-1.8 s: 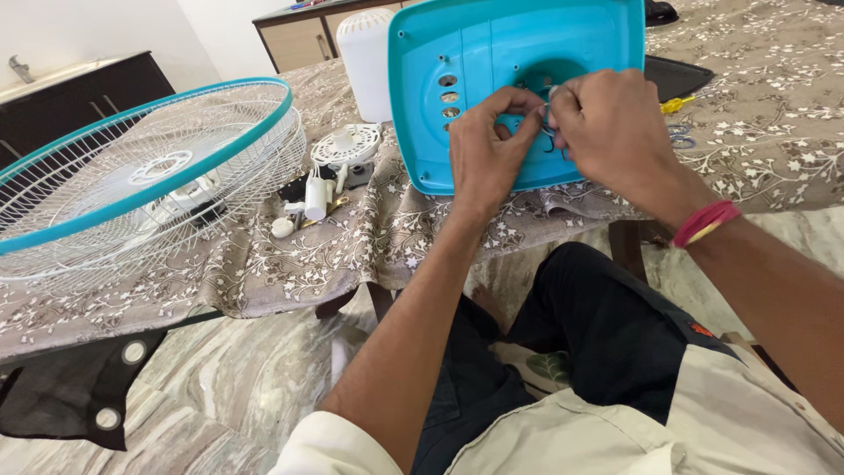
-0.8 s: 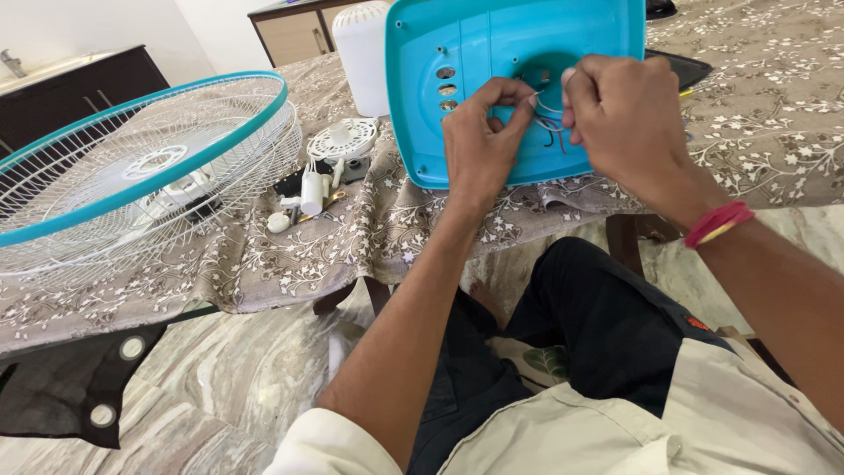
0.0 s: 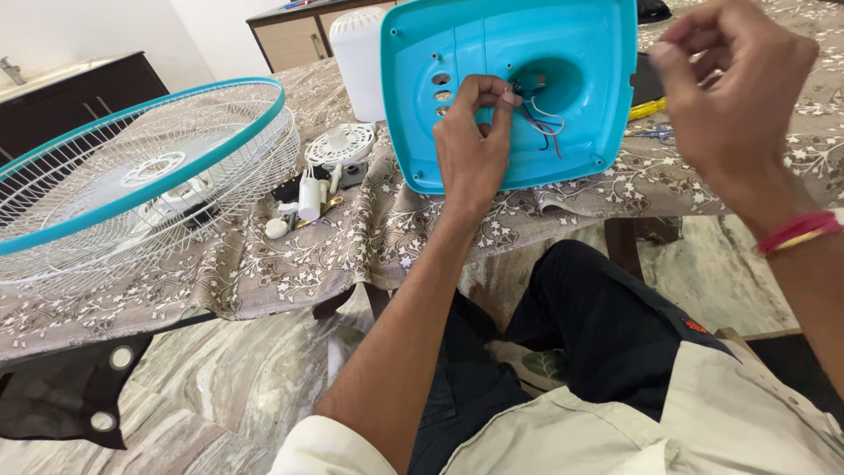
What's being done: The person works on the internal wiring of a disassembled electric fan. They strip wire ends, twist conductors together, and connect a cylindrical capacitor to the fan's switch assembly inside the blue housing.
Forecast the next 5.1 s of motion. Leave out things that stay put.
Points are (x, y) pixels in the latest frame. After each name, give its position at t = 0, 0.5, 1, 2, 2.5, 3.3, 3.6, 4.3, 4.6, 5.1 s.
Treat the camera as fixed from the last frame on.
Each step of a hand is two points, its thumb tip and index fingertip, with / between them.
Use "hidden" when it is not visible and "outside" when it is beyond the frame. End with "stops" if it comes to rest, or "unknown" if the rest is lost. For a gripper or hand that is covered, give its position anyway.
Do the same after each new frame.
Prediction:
left hand: (508, 93)/(504, 88) (502, 93)/(502, 85) (507, 90)/(505, 87) (528, 96)/(527, 91) (524, 107)/(503, 77) (537, 113)/(518, 80) (567, 121)/(565, 94) (538, 106)/(540, 92) (535, 105)/(539, 88) (518, 94)/(521, 80)
right hand: (667, 58)/(663, 52) (536, 135)/(541, 115) (553, 102)/(552, 107) (557, 70)/(542, 77) (588, 45)/(583, 42) (602, 35)/(611, 33) (548, 95)/(561, 93) (587, 62)/(582, 94) (559, 103)/(568, 87) (594, 77)/(597, 118)

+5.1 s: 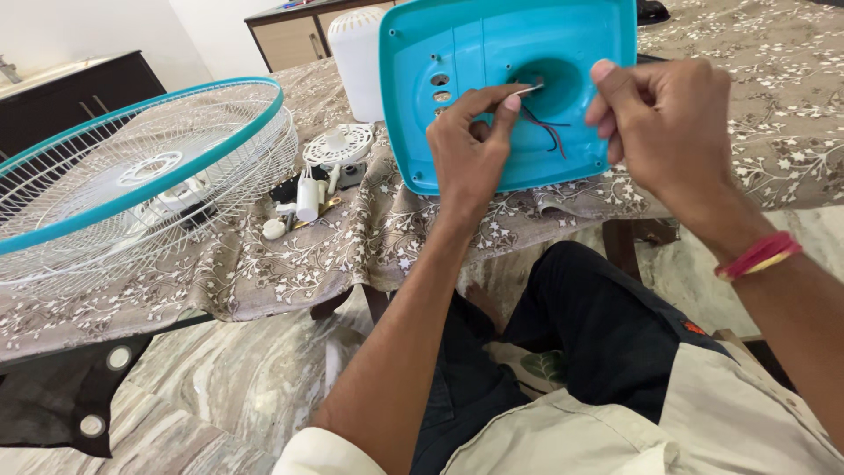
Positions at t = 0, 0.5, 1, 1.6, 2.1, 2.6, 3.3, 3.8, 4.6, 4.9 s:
bundle of thin fan wires: (537, 116) (548, 128) (554, 134) (546, 132) (550, 132) (539, 118) (529, 115) (535, 116) (548, 100) (545, 118)
left hand: (517, 97)/(520, 83) (538, 124)/(532, 101) (547, 126)/(554, 116) (537, 118)/(538, 113) (539, 123)/(544, 116) (530, 114)/(532, 106) (505, 97)/(511, 81) (525, 137)/(535, 102) (540, 129)/(537, 105) (538, 134)/(535, 98)
right hand: (593, 80)/(596, 120) (576, 137)/(575, 125) (571, 129)/(578, 128) (557, 125)/(560, 120) (562, 111)/(561, 141) (549, 120)/(560, 107) (542, 160)/(541, 138) (557, 117)/(554, 119) (610, 69)/(598, 77) (621, 79)/(609, 67)

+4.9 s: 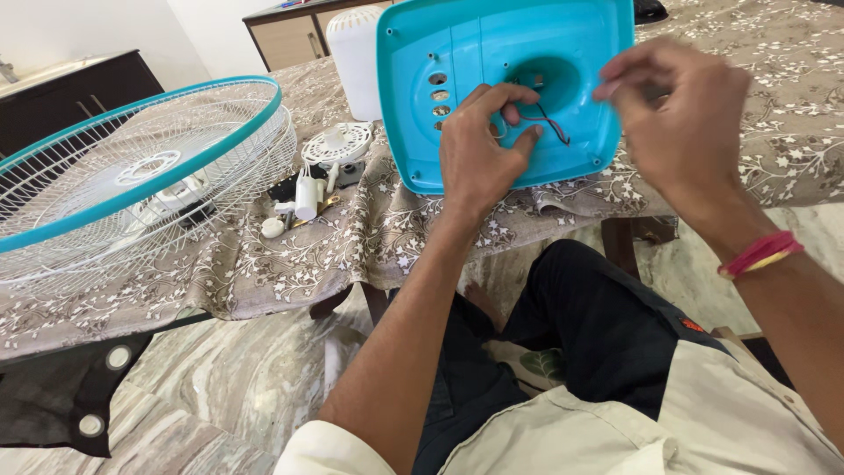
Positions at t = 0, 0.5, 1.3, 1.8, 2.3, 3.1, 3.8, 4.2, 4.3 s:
left hand: (536, 132)/(534, 95) (539, 123)/(542, 85) (531, 103)/(537, 112) (529, 98)/(536, 108) (535, 109)/(537, 107) (535, 114)/(534, 115) (546, 114)/(526, 93) (513, 103)/(516, 94) (522, 100)/(522, 94)
right hand: (620, 76)/(607, 65) (564, 130)/(565, 119) (678, 59)/(677, 56) (688, 141)/(660, 129) (684, 136)/(662, 125) (691, 140)/(668, 124) (684, 144)/(675, 124) (682, 139)/(679, 127) (677, 132)/(685, 122)

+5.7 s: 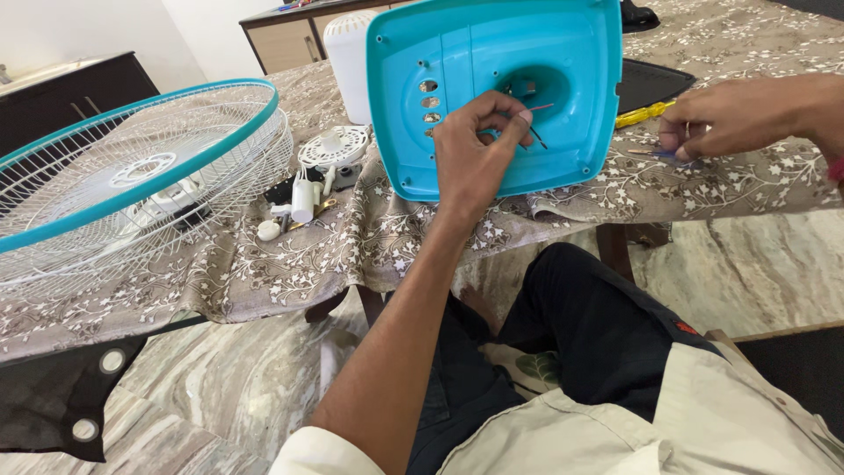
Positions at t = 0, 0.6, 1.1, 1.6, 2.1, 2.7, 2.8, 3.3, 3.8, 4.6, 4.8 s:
bundle of thin fan wires: (533, 121) (527, 116) (525, 116) (522, 112) (515, 124) (514, 124) (515, 124) (516, 121) (515, 117) stops
small blue-handled scissors: (661, 154) (667, 128) (585, 110) (537, 121) (536, 111) (532, 128) (533, 131) (537, 123) (545, 122) (538, 122) (538, 123)
left hand: (526, 113)/(529, 114) (519, 104)/(520, 102) (514, 95)/(515, 94) (523, 100)/(522, 99) (498, 95)/(512, 92) (497, 95)/(510, 94) (501, 94)/(512, 93) (502, 97)/(517, 89) (501, 96)/(507, 98) (517, 103)/(522, 102) (513, 100)/(520, 100)
right hand: (679, 154)/(676, 141) (687, 144)/(682, 148) (596, 122)/(597, 115) (545, 137)/(551, 121) (558, 115)/(551, 106) (561, 98)/(554, 104) (556, 123)/(551, 124) (542, 145)/(536, 130) (530, 149)/(555, 148) (521, 152)/(553, 140) (525, 152)/(549, 140)

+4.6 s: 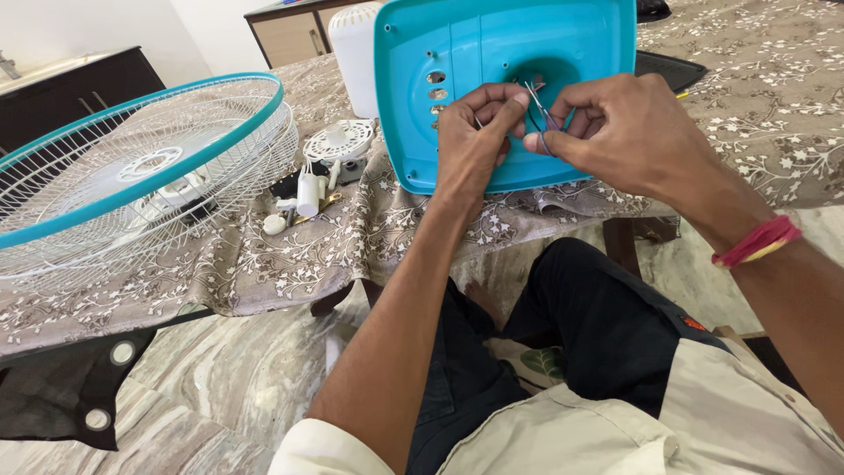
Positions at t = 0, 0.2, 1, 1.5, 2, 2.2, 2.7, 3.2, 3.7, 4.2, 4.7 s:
small blue-handled scissors: (545, 116) (545, 117) (542, 118) (546, 122) (545, 121) (544, 120) (542, 121) (542, 121) (541, 121) (541, 118) (616, 92)
right hand: (527, 147)/(559, 135) (532, 146)/(556, 134) (529, 147)/(562, 146) (536, 142)/(550, 146) (537, 145)/(550, 135) (535, 146)/(551, 145) (538, 156)/(561, 142) (537, 154)/(559, 133) (536, 151)/(556, 137) (538, 133)/(547, 159) (603, 89)/(621, 62)

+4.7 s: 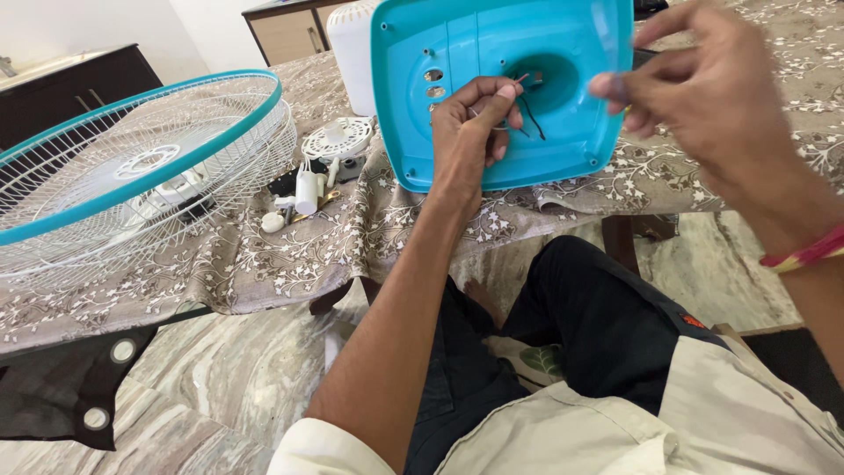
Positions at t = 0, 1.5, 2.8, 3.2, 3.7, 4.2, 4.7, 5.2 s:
bundle of thin fan wires: (525, 108) (537, 115) (546, 121) (541, 123) (549, 124) (555, 127) (548, 125) (550, 121)
small blue-handled scissors: (618, 88) hidden (680, 131) stops
left hand: (511, 86)/(521, 92) (535, 104)/(535, 101) (541, 121)/(543, 108) (534, 120)/(535, 110) (544, 122)/(545, 110) (553, 126)/(557, 117) (545, 128)/(548, 117) (551, 127)/(555, 120)
right hand: (606, 86)/(624, 58) (567, 102)/(576, 74) (553, 91)/(556, 141) (546, 118)/(557, 95) (555, 106)/(560, 130) (567, 104)/(556, 146) (550, 122)/(564, 116) (565, 102)/(569, 129)

